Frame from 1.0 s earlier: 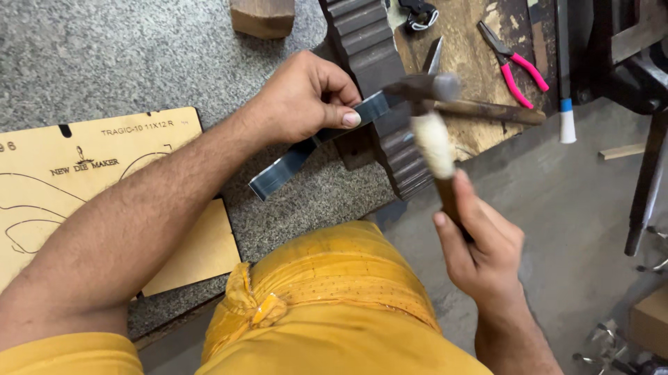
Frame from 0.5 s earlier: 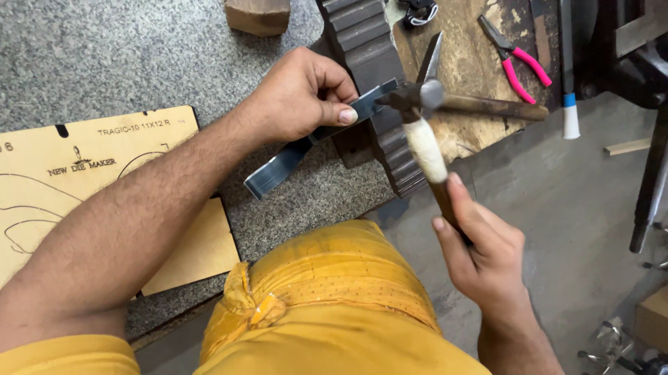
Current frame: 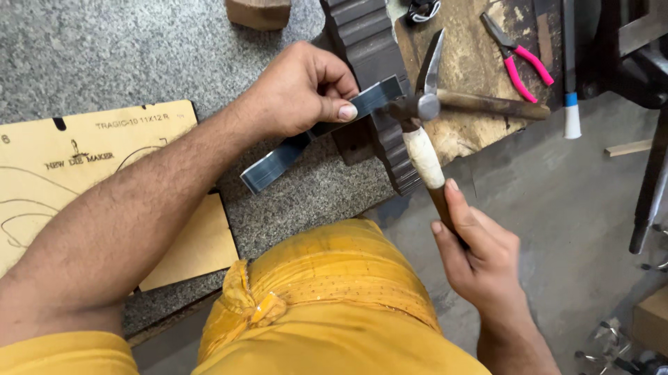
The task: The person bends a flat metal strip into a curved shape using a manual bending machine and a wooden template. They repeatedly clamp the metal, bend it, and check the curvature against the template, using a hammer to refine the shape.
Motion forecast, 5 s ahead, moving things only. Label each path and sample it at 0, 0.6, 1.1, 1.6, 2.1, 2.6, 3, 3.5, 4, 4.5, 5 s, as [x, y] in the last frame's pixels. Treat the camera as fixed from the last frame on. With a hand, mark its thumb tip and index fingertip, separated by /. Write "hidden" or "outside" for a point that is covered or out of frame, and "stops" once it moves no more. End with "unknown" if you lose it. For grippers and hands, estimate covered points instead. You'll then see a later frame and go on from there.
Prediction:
curved steel strip: [315, 131] [315, 136] [100, 204] [106, 223] [121, 221] [116, 225] [117, 222] [88, 255] [109, 237] [101, 233] [102, 232]
hammer with white-taped handle: [424, 159] [434, 154] [325, 130] [264, 128] stops
left hand: [357, 116]/[355, 106] [353, 118]/[353, 107] [99, 178]/[75, 176] [125, 222]/[119, 213] [123, 234]/[130, 238] [126, 232]/[138, 237] [130, 230]/[143, 236] [63, 269]/[9, 250] [94, 232]/[73, 216] [83, 233]/[66, 219] [80, 234]/[67, 228]
right hand: [437, 223]/[452, 187] [437, 219]/[458, 178] [353, 204]/[334, 161] [176, 197]/[155, 190] [185, 181]/[169, 182] [172, 200]/[138, 188] [183, 204]/[136, 194] [163, 198]/[141, 199] [157, 196]/[138, 201] stops

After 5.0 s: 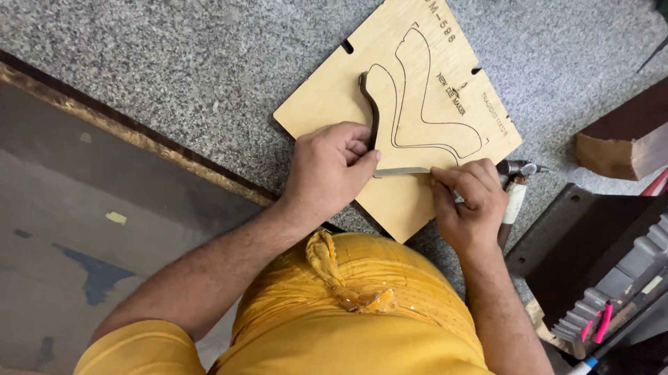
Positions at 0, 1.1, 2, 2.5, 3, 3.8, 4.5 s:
curved steel strip: [374, 158] [539, 227] [590, 274] [588, 273] [586, 272] [401, 165] [396, 175]
hammer with white-taped handle: [514, 205] [491, 242] [605, 351] [625, 341] [608, 348] [539, 245] [543, 242]
left hand: [376, 150]/[371, 135] [554, 231]/[556, 214] [608, 278]/[597, 235] [608, 276]/[599, 236] [606, 273]/[597, 230] [411, 148]/[413, 128] [414, 191]/[416, 184]
right hand: [436, 180]/[435, 173] [485, 293]/[501, 277] outside outside/[647, 373] outside [517, 301]/[552, 280] [470, 194]/[470, 187]

